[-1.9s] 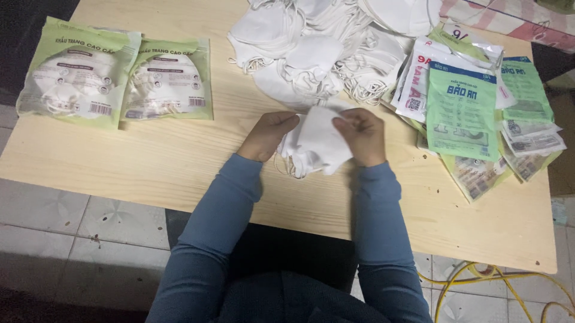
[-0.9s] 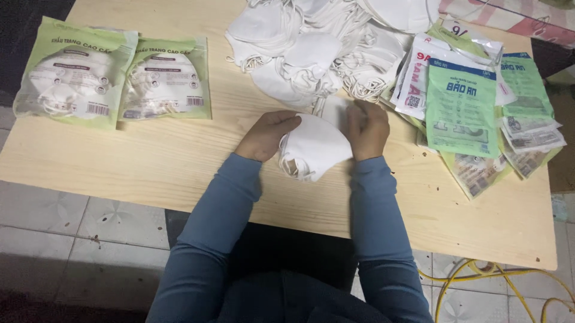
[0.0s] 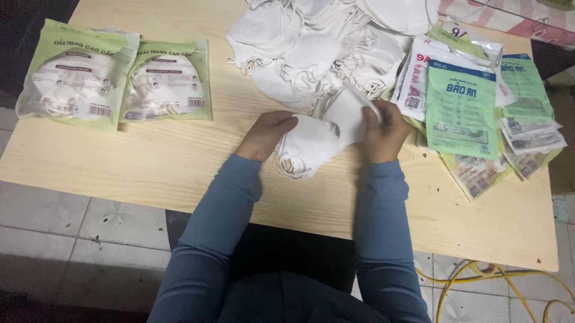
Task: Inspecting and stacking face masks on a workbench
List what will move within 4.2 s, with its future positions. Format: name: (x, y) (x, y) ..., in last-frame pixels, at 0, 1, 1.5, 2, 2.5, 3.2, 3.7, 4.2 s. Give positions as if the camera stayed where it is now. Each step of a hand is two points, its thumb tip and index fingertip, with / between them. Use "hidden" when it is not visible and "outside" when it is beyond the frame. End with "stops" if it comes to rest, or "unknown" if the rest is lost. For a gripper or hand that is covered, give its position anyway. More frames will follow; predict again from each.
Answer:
stack of white face masks: (307, 146) (309, 146) (308, 142) (312, 148) (305, 132) (301, 142) (307, 140) (307, 152)
left hand: (297, 117)/(300, 116) (297, 112)/(304, 113) (294, 113)/(301, 113) (296, 115)/(302, 115) (281, 107)/(289, 102) (289, 121)/(299, 115) (296, 115)/(298, 114) (296, 124)/(300, 125)
right hand: (365, 108)/(373, 103) (323, 126)/(330, 120) (326, 120)/(328, 117) (329, 129)/(333, 122) (351, 111)/(359, 103) (378, 104)/(384, 103) (338, 112)/(339, 113) (340, 125)/(353, 106)

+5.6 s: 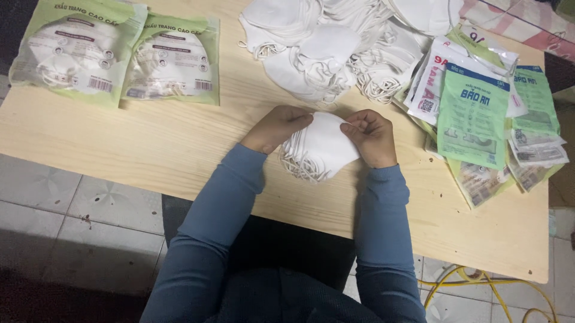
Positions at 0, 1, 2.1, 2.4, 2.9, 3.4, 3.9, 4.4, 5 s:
stack of white face masks: (319, 146) (320, 142) (299, 109) (313, 139) (313, 145) (320, 145) (315, 148) (314, 145) (315, 142)
small bunch of white face masks: hidden hidden (356, 133) (359, 132) (361, 139) (361, 139) (361, 139) (362, 139) (387, 142)
left hand: (312, 116)/(316, 117) (309, 118)/(311, 108) (277, 91)/(284, 79) (299, 112)/(308, 103) (304, 121)/(313, 117) (320, 116)/(320, 118) (306, 117)/(307, 118) (306, 117)/(308, 116) (310, 111)/(311, 111)
right hand: (342, 126)/(349, 121) (354, 100)/(356, 100) (377, 116)/(378, 107) (356, 136)/(362, 102) (398, 115)/(399, 112) (351, 120)/(352, 119) (359, 129)/(375, 109) (375, 125)/(382, 117) (424, 116)/(428, 115)

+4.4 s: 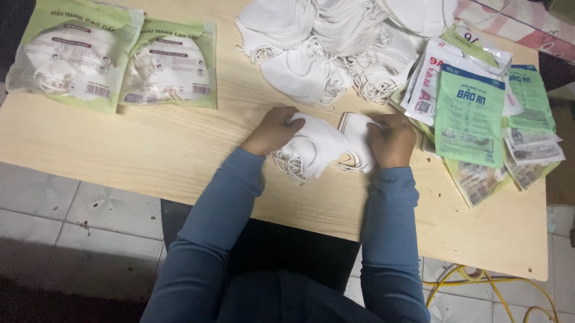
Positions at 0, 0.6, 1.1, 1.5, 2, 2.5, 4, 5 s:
stack of white face masks: (311, 146) (311, 143) (320, 147) (316, 147) (311, 147) (311, 151) (318, 129) (319, 146)
small bunch of white face masks: (358, 140) (378, 142) (378, 142) (378, 142) (378, 142) (378, 142) (363, 150) hidden
left hand: (302, 119)/(304, 117) (306, 113)/(306, 112) (313, 111)/(325, 115) (315, 113)/(327, 112) (313, 111)/(325, 112) (314, 110)/(325, 121) (294, 98)/(302, 92) (316, 112)/(324, 108)
right hand: (371, 125)/(377, 118) (418, 116)/(422, 115) (348, 123)/(357, 118) (337, 122)/(345, 119) (328, 125)/(331, 117) (327, 129)/(324, 117) (364, 131)/(375, 112) (338, 131)/(346, 116)

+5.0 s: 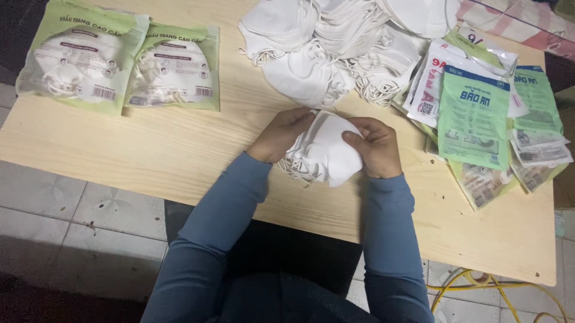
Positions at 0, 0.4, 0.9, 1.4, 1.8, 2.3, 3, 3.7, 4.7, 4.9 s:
stack of white face masks: (322, 148) (319, 150) (309, 145) (315, 149) (286, 100) (313, 125) (315, 135) (312, 134) (319, 140) (318, 139)
small stack of white face masks: hidden hidden hidden hidden (310, 150) (359, 132) (360, 130) (355, 122) stops
left hand: (318, 114)/(326, 110) (317, 115)/(329, 117) (312, 107)/(322, 107) (322, 117)/(329, 114) (263, 79)/(274, 73) (292, 96)/(299, 93) (306, 105)/(311, 99) (307, 103)/(313, 98) (315, 109)/(321, 103) (317, 108)/(321, 104)
right hand: (341, 133)/(348, 118) (332, 135)/(337, 122) (371, 120)/(375, 117) (338, 124)/(340, 122) (310, 142)/(329, 118) (369, 130)/(386, 107) (369, 131)/(383, 110) (385, 124)/(386, 111) (370, 113)/(369, 112) (362, 127)/(383, 109)

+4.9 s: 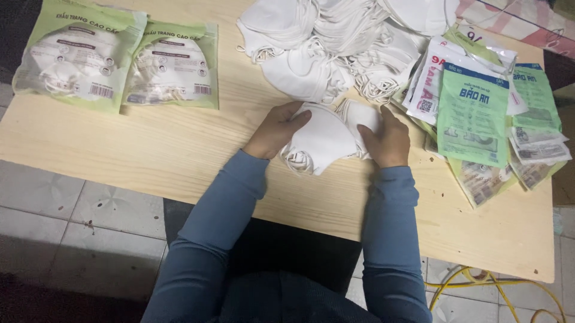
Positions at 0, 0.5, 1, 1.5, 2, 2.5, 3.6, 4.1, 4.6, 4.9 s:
left hand: (316, 107)/(321, 102) (309, 105)/(312, 101) (312, 106)/(319, 105) (313, 109)/(318, 105) (310, 107)/(314, 102) (306, 106)/(311, 102) (309, 111)/(312, 104) (305, 110)/(310, 107) (315, 116)/(319, 109) (314, 113)/(317, 103)
right hand: (362, 126)/(383, 108) (417, 109)/(423, 112) (339, 123)/(345, 120) (373, 114)/(377, 110) (377, 118)/(385, 111) (347, 120)/(354, 116) (373, 116)/(379, 109) (351, 127)/(361, 121) (333, 128)/(338, 125) (368, 116)/(370, 114)

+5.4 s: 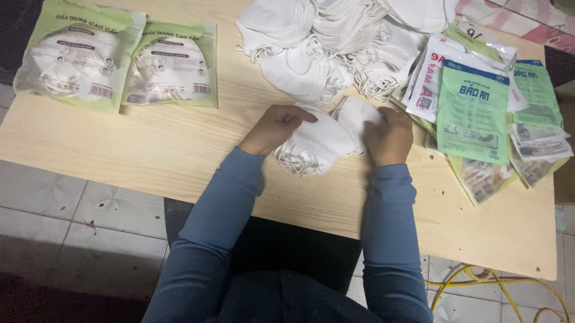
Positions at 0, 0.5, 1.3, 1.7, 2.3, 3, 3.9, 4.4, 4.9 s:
left hand: (300, 118)/(315, 114) (310, 113)/(317, 109) (307, 114)/(307, 112) (304, 112)/(303, 111) (313, 113)/(313, 113) (311, 116)/(307, 112) (311, 109)/(314, 114) (310, 113)/(309, 112) (309, 116)/(306, 115)
right hand: (370, 122)/(382, 108) (355, 120)/(358, 119) (360, 124)/(378, 106) (408, 106)/(416, 106) (330, 130)/(337, 126) (369, 116)/(376, 111) (338, 125)/(341, 120) (381, 110)/(381, 110) (360, 124)/(368, 121)

